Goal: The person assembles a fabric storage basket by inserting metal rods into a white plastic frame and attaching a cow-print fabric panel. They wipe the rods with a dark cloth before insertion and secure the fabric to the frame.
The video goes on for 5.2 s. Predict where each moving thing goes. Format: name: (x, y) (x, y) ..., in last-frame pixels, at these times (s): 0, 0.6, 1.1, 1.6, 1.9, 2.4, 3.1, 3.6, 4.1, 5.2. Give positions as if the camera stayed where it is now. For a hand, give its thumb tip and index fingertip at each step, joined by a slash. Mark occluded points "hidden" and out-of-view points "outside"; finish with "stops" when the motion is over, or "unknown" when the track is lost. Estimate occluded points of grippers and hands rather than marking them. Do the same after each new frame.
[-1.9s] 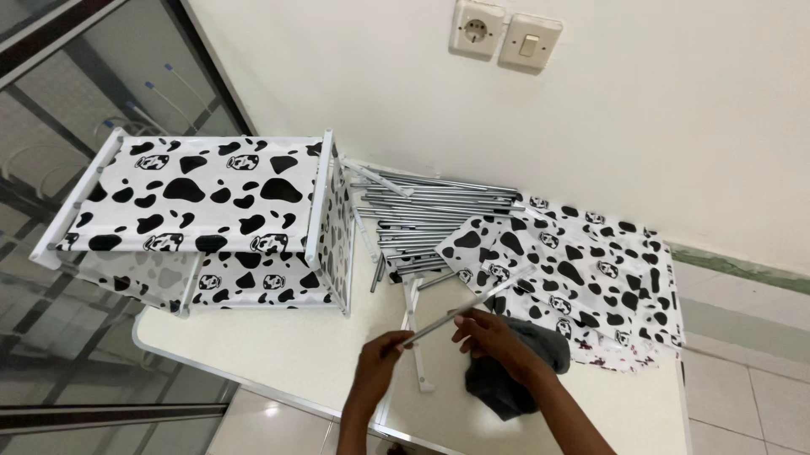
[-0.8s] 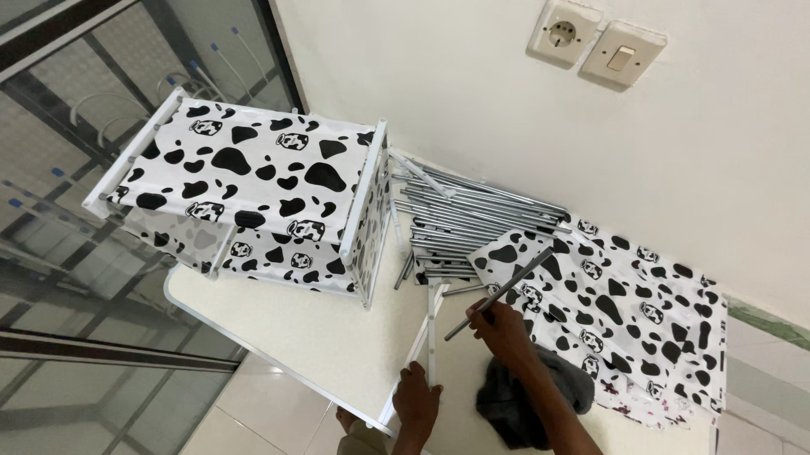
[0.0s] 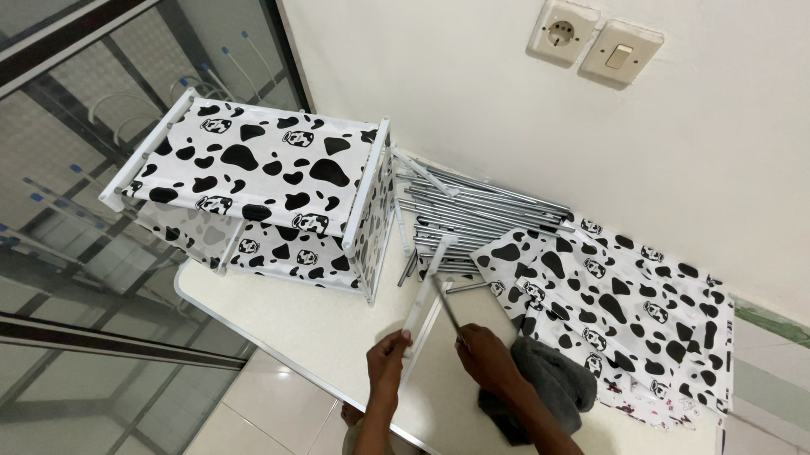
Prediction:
silver metal rod: (453, 318) (528, 337) (525, 336) (533, 337) (541, 342) (519, 355) (473, 369) (482, 361) stops
white plastic connector bar: (421, 296) (416, 237) (404, 227) (408, 225) (419, 218) (415, 247) (386, 317) (385, 306) stops
silver metal rod: (477, 286) (477, 286) (477, 286) (477, 286) (477, 286) (477, 286) (477, 286) (480, 280) (470, 285) (663, 326)
dark grey cloth: (542, 389) (542, 389) (542, 389) (542, 389) (542, 389) (542, 389) (534, 392) (537, 393) (662, 407) (665, 399)
left hand: (407, 332)/(409, 333) (397, 293)/(408, 292) (410, 289)/(407, 287) (415, 287)/(410, 288) (415, 284)/(419, 297) (410, 297)/(410, 307) (394, 354)/(390, 359) (459, 307)/(451, 288) (423, 304)/(426, 300) (510, 361)/(513, 381)
right hand: (456, 341)/(460, 342) (515, 333)/(491, 304) (495, 338)/(484, 322) (497, 339)/(486, 317) (492, 340)/(479, 317) (475, 351)/(467, 332) (552, 376)/(545, 344) (557, 381)/(573, 357) (716, 402)/(701, 387) (593, 358)/(596, 329)

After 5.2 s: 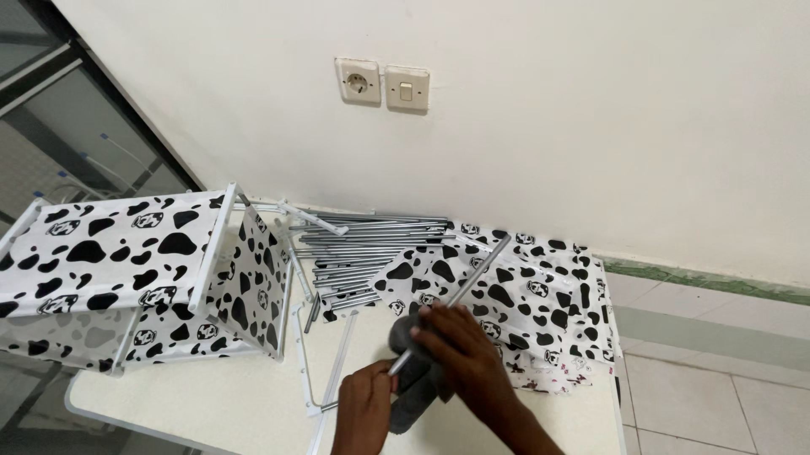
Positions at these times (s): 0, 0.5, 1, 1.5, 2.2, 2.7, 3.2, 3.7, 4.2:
silver metal rod: (449, 305) (443, 327) (444, 329) (471, 329) (464, 368) (492, 372) (500, 372) (501, 360) (462, 343)
dark grey cloth: (420, 367) (488, 353) (499, 345) (448, 353) (450, 387) (450, 392) (453, 396) (450, 389) (422, 388)
left hand: (380, 374)/(392, 391) (357, 377)/(369, 389) (360, 372)/(365, 376) (400, 363)/(409, 360) (384, 369)/(389, 369) (420, 409)/(418, 400) (416, 410)/(419, 398) (420, 406)/(424, 396) (394, 380)/(399, 371)
right hand: (432, 348)/(419, 323) (489, 308)/(488, 271) (533, 298)/(531, 266) (448, 360)/(434, 325) (449, 357)/(443, 345) (447, 380)/(444, 364) (438, 383)/(439, 367) (437, 376)/(441, 361) (435, 376)/(421, 345)

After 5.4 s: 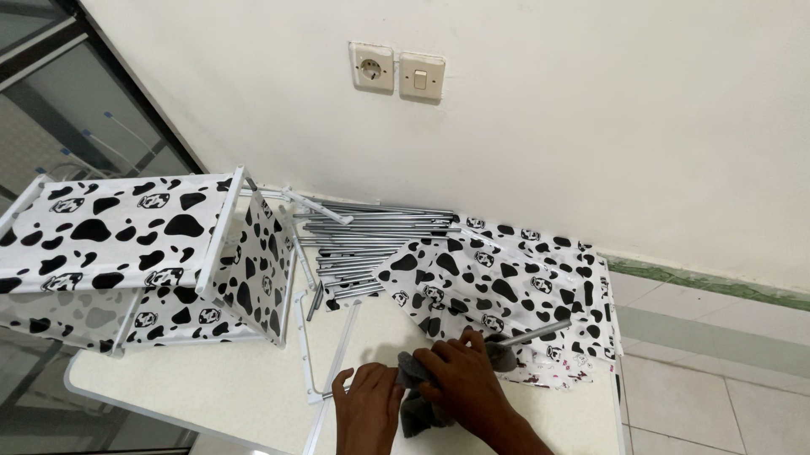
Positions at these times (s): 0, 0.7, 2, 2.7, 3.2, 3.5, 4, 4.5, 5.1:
silver metal rod: (398, 376) (398, 376) (398, 376) (375, 394) (421, 417) (443, 431) (455, 436) (456, 439) (416, 404)
white plastic connector bar: (305, 349) (305, 349) (302, 354) (314, 364) (323, 384) (320, 380) (319, 402) (329, 422) (311, 434)
silver metal rod: (478, 350) (439, 362) (447, 337) (438, 293) (454, 305) (455, 305) (451, 310) (417, 302) (321, 338)
dark grey cloth: (437, 382) (445, 390) (451, 396) (451, 396) (451, 396) (451, 396) (451, 396) (451, 396) (464, 398)
left hand: (400, 388)/(399, 371) (373, 379)/(378, 381) (315, 360)/(293, 352) (316, 364)/(322, 346) (319, 374)/(328, 349) (320, 370)/(334, 348) (309, 357)/(335, 362) (295, 358)/(326, 357) (262, 398)/(287, 388)
right hand: (424, 387)/(421, 360) (449, 357)/(449, 350) (444, 330)/(439, 338) (454, 282)/(437, 298) (476, 286)/(454, 299) (465, 290)/(441, 302) (454, 292)/(432, 306) (434, 293)/(422, 291) (486, 355)/(511, 335)

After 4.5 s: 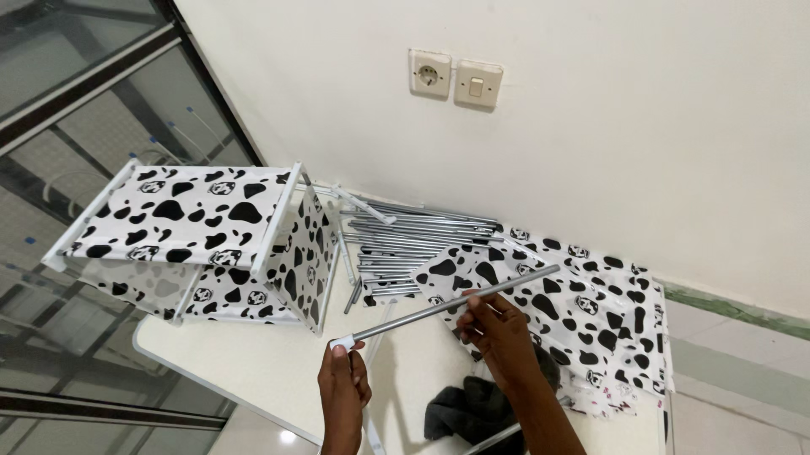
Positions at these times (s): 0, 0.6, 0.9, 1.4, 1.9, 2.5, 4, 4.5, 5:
silver metal rod: (485, 444) (445, 409) (455, 401) (447, 411) stops
white plastic connector bar: (363, 407) (341, 424) (350, 402) (363, 366) stops
silver metal rod: (456, 302) (359, 331) (374, 319) (410, 293) stops
dark grey cloth: (483, 409) (494, 408) (498, 409) (522, 424) (566, 428) (657, 361) (514, 334) (528, 358) (563, 362)
cow-print fabric panel: (466, 286) (466, 286) (466, 286) (468, 294) (410, 265) (465, 311) (452, 360) (451, 345) (454, 340)
left hand: (336, 344)/(364, 348) (299, 383)/(322, 378) (331, 347)/(305, 361) (447, 298)/(435, 304) (393, 293)/(394, 279) (436, 347)/(436, 350) (438, 379)/(437, 392) (436, 380)/(433, 389) (433, 376)/(430, 388)
right hand: (472, 296)/(460, 293) (521, 368)/(548, 351) (536, 397)/(570, 372) (564, 425)/(557, 426) (624, 426)/(611, 425) (682, 351)/(657, 349) (442, 325)/(444, 309) (461, 380)/(448, 352) (503, 355)/(511, 327)

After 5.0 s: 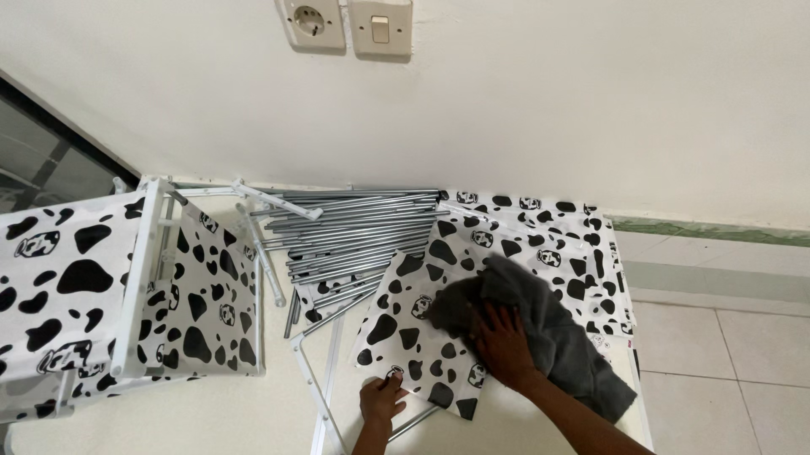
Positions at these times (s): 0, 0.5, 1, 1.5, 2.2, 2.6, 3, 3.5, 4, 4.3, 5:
dark grey cloth: (532, 331) (551, 337) (556, 326) (502, 342) (499, 347) (496, 347) (493, 348) (489, 335) (453, 320) (443, 323) (443, 326)
cow-print fabric panel: (415, 335) (399, 320) (405, 337) (394, 346) (396, 347) (400, 338) (396, 327) (390, 333) (388, 340) (390, 339) (395, 337)
left hand: (400, 373)/(400, 386) (369, 359)/(372, 371) (379, 404)/(400, 377) (404, 411)/(400, 384) (395, 408)/(379, 367) (375, 348)/(355, 343) (371, 351)/(358, 314) (374, 388)/(363, 352) (376, 394)/(366, 357) (375, 391)/(370, 356) (374, 392)/(368, 363)
right hand: (471, 339)/(473, 307) (492, 312)/(494, 298) (515, 308)/(513, 282) (437, 370)/(417, 340) (433, 401)/(405, 375) (430, 397)/(405, 372) (428, 403)/(411, 378) (429, 333)/(449, 304) (386, 318)/(360, 292) (370, 327)/(351, 300) (395, 358)/(375, 343)

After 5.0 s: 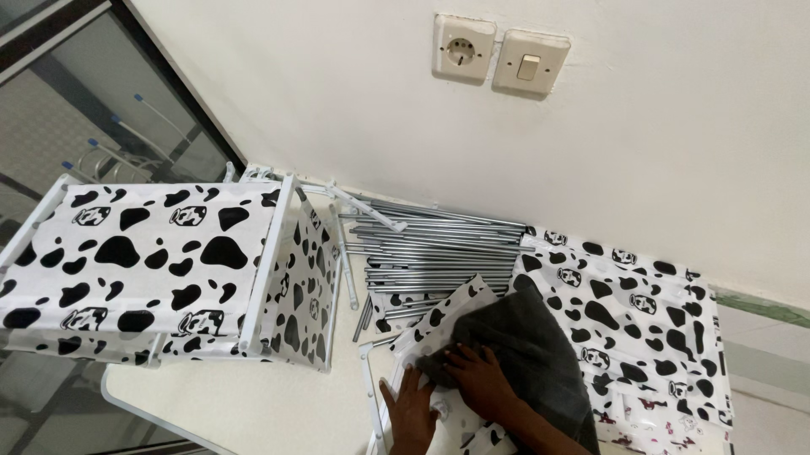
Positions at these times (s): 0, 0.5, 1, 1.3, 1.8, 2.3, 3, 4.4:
white plastic connector bar: (375, 407) (375, 407) (375, 407) (375, 407) (375, 407) (375, 407) (375, 407) (322, 418)
silver metal rod: (392, 339) (392, 339) (392, 339) (392, 339) (392, 339) (392, 339) (392, 339) (405, 317)
dark grey cloth: (516, 367) (527, 403) (550, 397) (573, 399) (567, 405) (580, 423) (651, 444) (651, 444)
cow-print fabric panel: (462, 367) (461, 367) (461, 362) (470, 365) (466, 359) (406, 366) (494, 395) (547, 373)
left hand: (434, 419)/(431, 387) (432, 417)/(435, 377) (428, 415)/(431, 377) (450, 413)/(408, 384) (438, 376)/(429, 379) (384, 383)/(374, 389) outside/(541, 454) (326, 450)/(335, 407)
right hand: (462, 389)/(443, 369) (479, 451)/(463, 436) (522, 430)/(494, 407) (553, 388)/(548, 358) (530, 402)/(521, 370) (570, 356)/(567, 343) (534, 401)/(547, 367) (624, 412)/(602, 405)

